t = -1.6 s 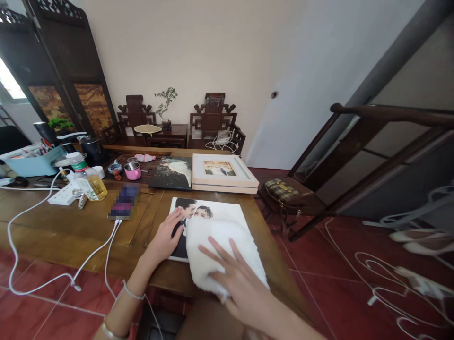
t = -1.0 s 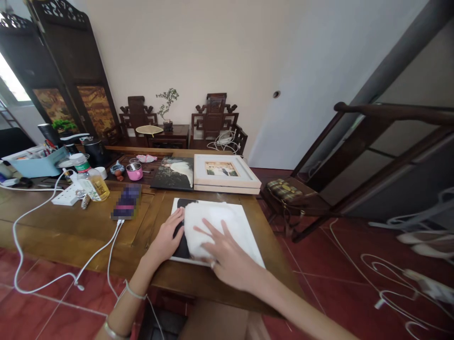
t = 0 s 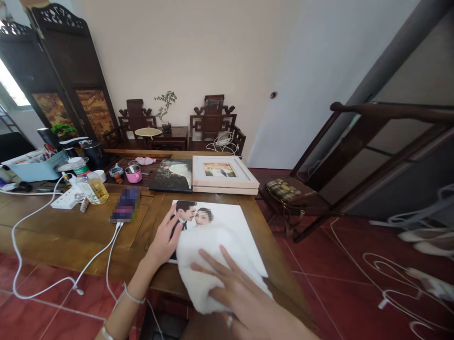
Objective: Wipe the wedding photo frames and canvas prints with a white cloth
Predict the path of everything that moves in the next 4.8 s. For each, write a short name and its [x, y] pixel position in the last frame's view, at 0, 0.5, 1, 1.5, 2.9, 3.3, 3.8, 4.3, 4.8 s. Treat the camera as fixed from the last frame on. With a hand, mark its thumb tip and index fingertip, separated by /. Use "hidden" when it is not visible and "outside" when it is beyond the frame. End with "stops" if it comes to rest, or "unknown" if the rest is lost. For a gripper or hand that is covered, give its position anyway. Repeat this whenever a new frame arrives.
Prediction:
white cloth: [219, 266] [215, 210] [214, 207] [252, 255] [235, 225] [230, 251] [225, 231] [221, 217] [219, 251]
left hand: [181, 224]/[183, 210] [184, 229]/[190, 217] stops
right hand: [228, 311]/[208, 309] [203, 220]/[196, 220] [206, 211]/[199, 210] [253, 286]/[242, 286] [231, 243]/[219, 238] [234, 281]/[215, 275] [220, 256]/[206, 250] [214, 235]/[204, 234] [222, 287]/[201, 280]

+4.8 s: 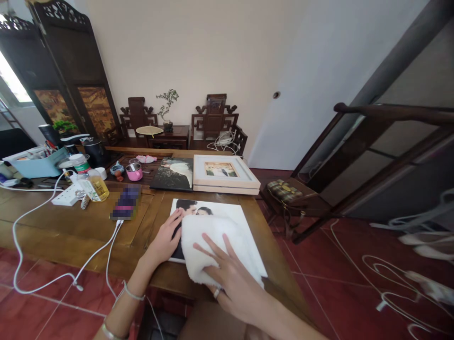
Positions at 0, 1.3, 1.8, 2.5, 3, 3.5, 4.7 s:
white cloth: [219, 250] [203, 243] [226, 218] [239, 216] [246, 264] [240, 211] [230, 245]
left hand: [183, 228]/[188, 213] [174, 219]/[179, 204] [185, 228]/[191, 215] stops
right hand: [221, 286]/[201, 279] [201, 275]/[184, 269] [213, 229]/[206, 230] [232, 225]/[227, 218] [249, 299]/[243, 300] [231, 222]/[225, 222] [228, 269]/[214, 267]

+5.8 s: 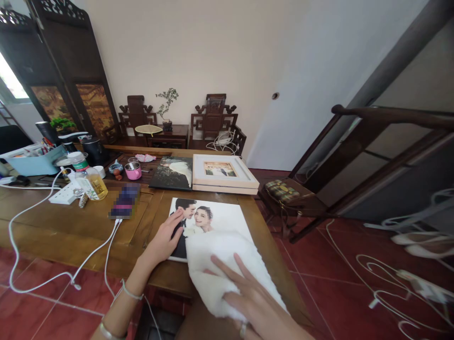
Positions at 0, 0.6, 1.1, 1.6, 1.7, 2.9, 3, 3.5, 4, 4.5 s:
white cloth: [230, 275] [221, 210] [222, 251] [206, 252] [211, 259] [239, 218] [244, 234] [237, 221] [233, 242] [217, 205]
right hand: [239, 317]/[220, 315] [211, 224]/[200, 220] [223, 280]/[208, 278] [206, 289]/[187, 287] [217, 296]/[198, 295] [234, 231]/[230, 226] [239, 254]/[234, 251] [235, 237]/[230, 231] [228, 266]/[220, 266] [206, 212]/[198, 213]

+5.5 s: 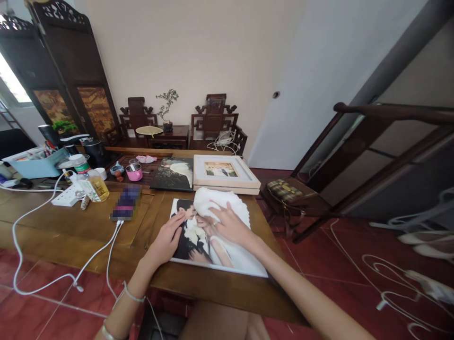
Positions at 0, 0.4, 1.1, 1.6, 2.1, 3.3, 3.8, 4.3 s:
white cloth: [221, 209] [215, 259] [208, 241] [225, 222] [198, 206] [238, 212] [237, 266] [227, 211]
left hand: [183, 227]/[190, 216] [182, 225]/[188, 214] [179, 224]/[183, 209] [185, 230]/[192, 218] stops
right hand: [214, 220]/[202, 216] [215, 293]/[197, 289] [209, 274]/[190, 269] [220, 236]/[213, 232] [192, 210]/[186, 210] [234, 219]/[230, 214] [238, 299]/[233, 299] [214, 217]/[207, 215]

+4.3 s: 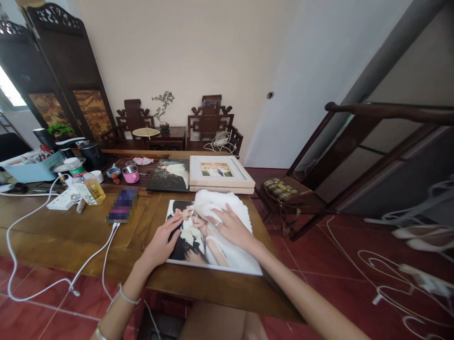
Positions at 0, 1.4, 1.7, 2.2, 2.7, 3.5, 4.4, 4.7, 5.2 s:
white cloth: [222, 211] [228, 245] [235, 225] [211, 257] [221, 210] [240, 215] [235, 239] [233, 243] [216, 214]
right hand: [209, 217]/[203, 215] [224, 267]/[220, 267] [223, 235]/[216, 232] [215, 290]/[200, 282] [206, 211]/[202, 210] [232, 224]/[229, 219] [228, 261]/[223, 257] [232, 263]/[226, 253] [203, 225]/[197, 224]

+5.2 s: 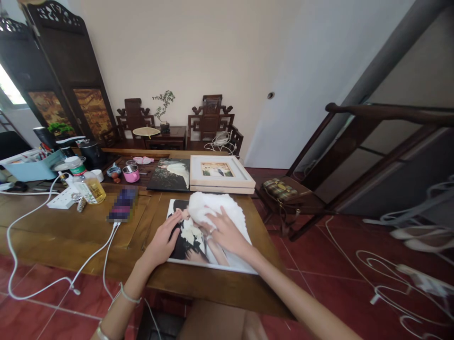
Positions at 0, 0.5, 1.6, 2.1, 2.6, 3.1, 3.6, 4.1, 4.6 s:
white cloth: [217, 213] [226, 231] [229, 232] [202, 256] [211, 208] [221, 204] [240, 270] [228, 207] [245, 253]
left hand: [180, 229]/[187, 216] [179, 229]/[187, 217] [180, 229]/[187, 216] [175, 224]/[180, 209] [182, 231]/[189, 218] stops
right hand: [203, 225]/[197, 224] [219, 250]/[213, 245] [223, 251]/[217, 244] [196, 290]/[180, 280] [201, 208]/[195, 210] [213, 207]/[210, 204] [242, 303]/[236, 301] [221, 210]/[219, 206] [240, 278]/[232, 271]

